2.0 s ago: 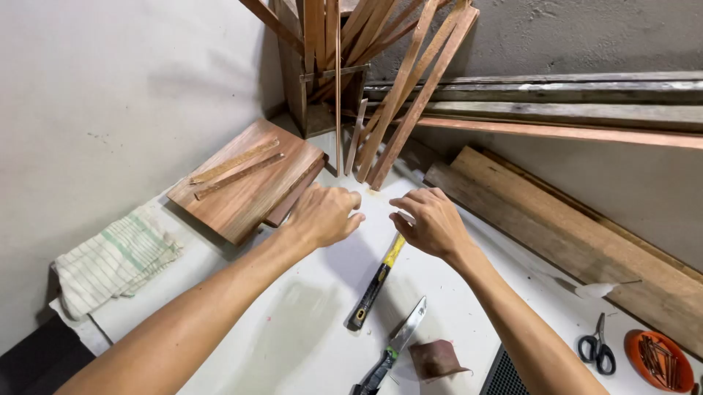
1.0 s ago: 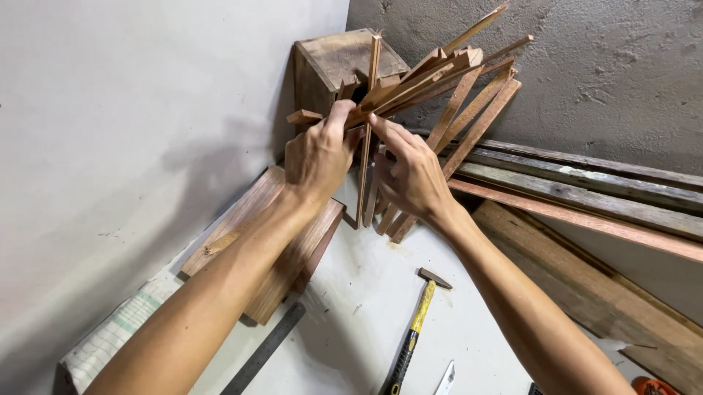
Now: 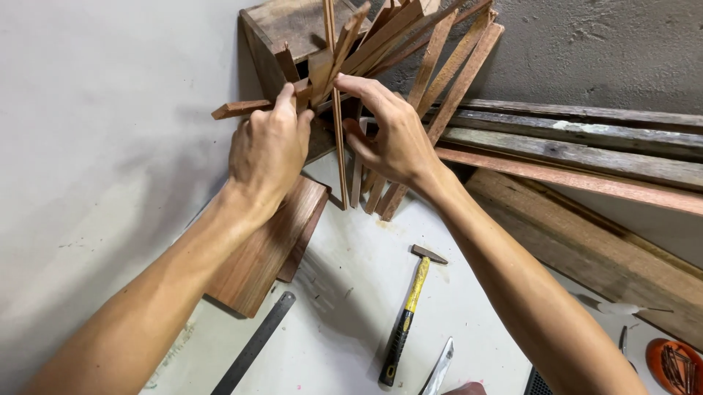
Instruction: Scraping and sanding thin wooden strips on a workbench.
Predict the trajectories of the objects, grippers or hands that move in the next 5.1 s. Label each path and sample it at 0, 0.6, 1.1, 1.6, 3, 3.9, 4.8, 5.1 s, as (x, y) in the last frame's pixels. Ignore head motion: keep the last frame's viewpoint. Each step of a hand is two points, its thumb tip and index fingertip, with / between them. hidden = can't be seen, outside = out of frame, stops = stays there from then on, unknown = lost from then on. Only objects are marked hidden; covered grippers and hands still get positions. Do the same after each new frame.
long pale wooden strip with a brown back: hidden hidden hidden hidden (436, 136) (439, 281) outside outside
thin brown wooden stick with a rough tip: (343, 49) (359, 59) (368, 65) (351, 81) (351, 81) hidden hidden hidden
left hand: (309, 113)/(290, 89) (329, 114)/(328, 98) (321, 100)/(318, 108) (362, 165)/(352, 170) (439, 153)/(432, 130) (497, 324)/(478, 322) outside outside
right hand: (351, 130)/(340, 78) (348, 85)/(339, 69) (355, 93)/(352, 73) (386, 156)/(378, 123) (464, 159)/(456, 116) (516, 333)/(504, 300) outside outside

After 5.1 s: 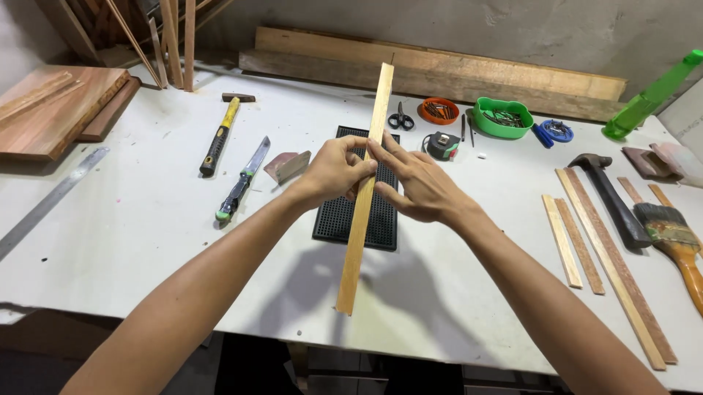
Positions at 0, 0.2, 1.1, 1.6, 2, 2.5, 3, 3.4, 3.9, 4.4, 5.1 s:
long pale wooden strip with a brown back: (366, 187) (363, 206) (356, 231) (359, 237) (356, 230) stops
knife with black and green handle: (245, 178) (245, 178) (245, 178) (245, 178) (245, 178) (245, 178) (245, 178) (230, 182) (221, 172) (292, 189) (318, 244)
left hand: (375, 163)/(374, 148) (369, 181)/(367, 165) (366, 212)/(355, 194) (361, 237)/(356, 197) (364, 221)/(359, 190) (303, 232)/(298, 215) (211, 195)/(199, 186) (223, 174)/(207, 170) (208, 168)/(204, 167) (293, 195)/(286, 166) (333, 250)/(345, 225)
right hand: (377, 185)/(372, 138) (372, 202)/(369, 161) (355, 243)/(361, 188) (359, 247)/(367, 192) (358, 235)/(367, 190) (325, 231)/(311, 194) (243, 183)/(234, 162) (241, 160)/(231, 155) (240, 155)/(229, 148) (327, 193)/(316, 173) (360, 262)/(363, 232)

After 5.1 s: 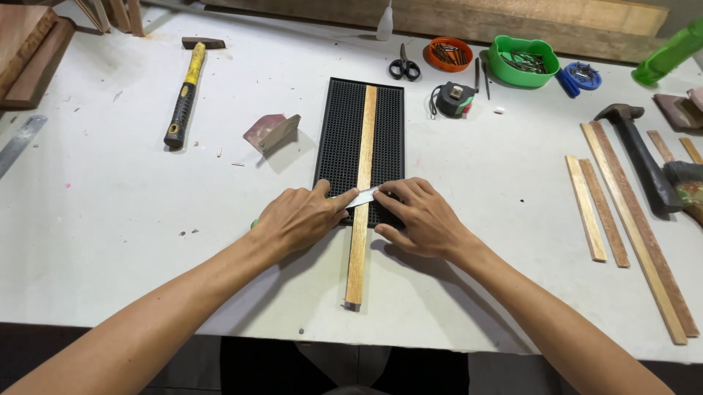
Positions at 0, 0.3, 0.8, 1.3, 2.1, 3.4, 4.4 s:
knife with black and green handle: (324, 206) (323, 191) (327, 189) (329, 159) (337, 121) (341, 126) (330, 155)
left hand: (346, 215)/(359, 187) (343, 196)/(355, 171) (344, 188)/(345, 172) (343, 153)/(346, 134) (349, 108)/(350, 94) (350, 112)/(354, 96) (341, 147)/(345, 132)
right hand: (377, 228)/(379, 194) (371, 216)/(377, 179) (368, 211)/(375, 171) (366, 171)/(373, 136) (364, 134)/(377, 92) (369, 133)/(375, 96) (357, 170)/(369, 130)

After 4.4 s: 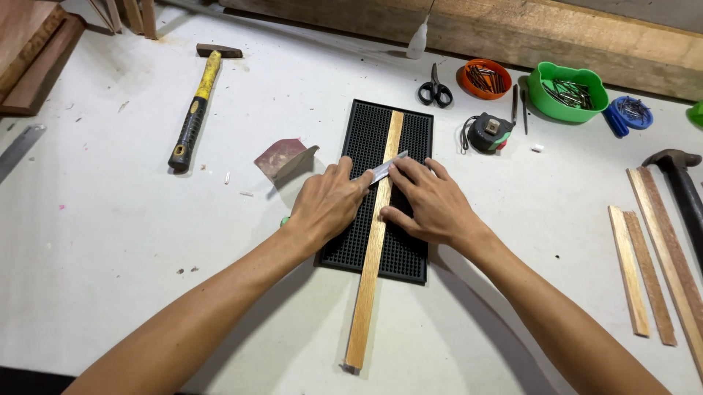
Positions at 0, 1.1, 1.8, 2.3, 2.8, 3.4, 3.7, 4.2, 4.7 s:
knife with black and green handle: (349, 185) (360, 168) (364, 124) (348, 199) (343, 228) (355, 160) (364, 120) (362, 124) (335, 208)
left hand: (364, 187)/(369, 168) (373, 167)/(378, 153) (380, 118)/(383, 108) (364, 202)/(368, 185) (350, 227)/(368, 212) (369, 158)/(380, 148) (377, 117)/(384, 109) (378, 122)/(383, 110) (349, 209)/(353, 189)
right hand: (380, 212)/(395, 167) (381, 203)/(406, 151) (385, 177)/(406, 106) (371, 257)/(396, 183) (372, 295)/(400, 219) (377, 205)/(406, 151) (385, 163)/(409, 111) (390, 165)/(403, 116) (369, 227)/(407, 231)

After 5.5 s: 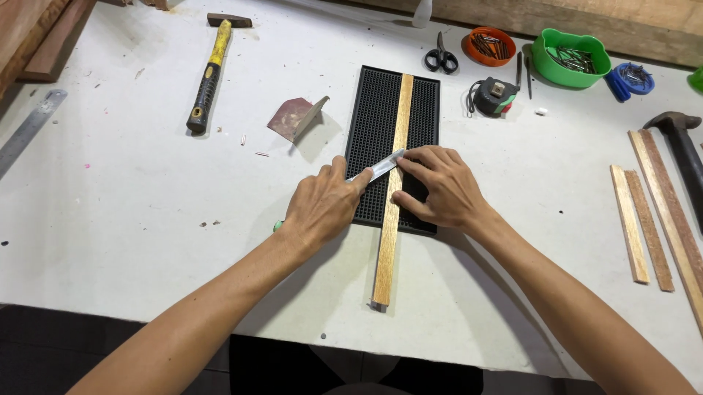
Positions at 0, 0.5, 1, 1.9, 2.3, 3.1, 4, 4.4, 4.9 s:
knife with black and green handle: (345, 185) (346, 179) (350, 166) (363, 93) (365, 75) (366, 91) (365, 114) (359, 168) (351, 170)
left hand: (356, 186)/(368, 167) (355, 177)/(369, 161) (364, 164)/(371, 147) (378, 89)/(386, 76) (379, 71)/(388, 58) (373, 84)/(386, 71) (377, 112)/(389, 98) (370, 167)/(392, 153) (369, 175)/(385, 159)
right hand: (394, 198)/(401, 162) (389, 206)/(407, 154) (392, 189)/(406, 140) (392, 130)/(418, 72) (397, 129)/(421, 56) (390, 119)/(421, 70) (391, 136)/(411, 95) (404, 203)/(417, 156) (394, 208)/(412, 158)

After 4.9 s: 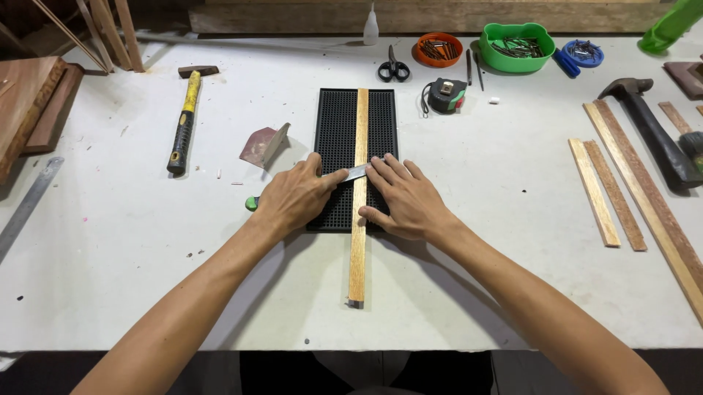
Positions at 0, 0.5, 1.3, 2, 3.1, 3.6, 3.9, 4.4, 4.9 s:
long pale wooden strip with a brown back: (359, 193) (359, 193) (359, 193) (359, 193) (358, 186) (368, 181) (367, 187) (362, 174) (425, 161)
knife with black and green handle: (319, 183) (319, 176) (289, 166) (244, 206) (252, 209) stops
left hand: (334, 185)/(347, 169) (330, 179)/(345, 162) (300, 170)/(306, 151) (289, 198)/(280, 174) (360, 189)/(358, 179) (367, 187)/(362, 167) (372, 195)/(361, 187) (347, 204)/(347, 180) (398, 172)/(396, 162)
right hand: (360, 211)/(373, 165) (358, 209)/(373, 160) (326, 181)/(332, 138) (326, 196)/(327, 163) (379, 207)/(370, 170) (374, 210)/(371, 170) (375, 211)/(368, 171) (391, 193)/(375, 161) (452, 174)/(448, 157)

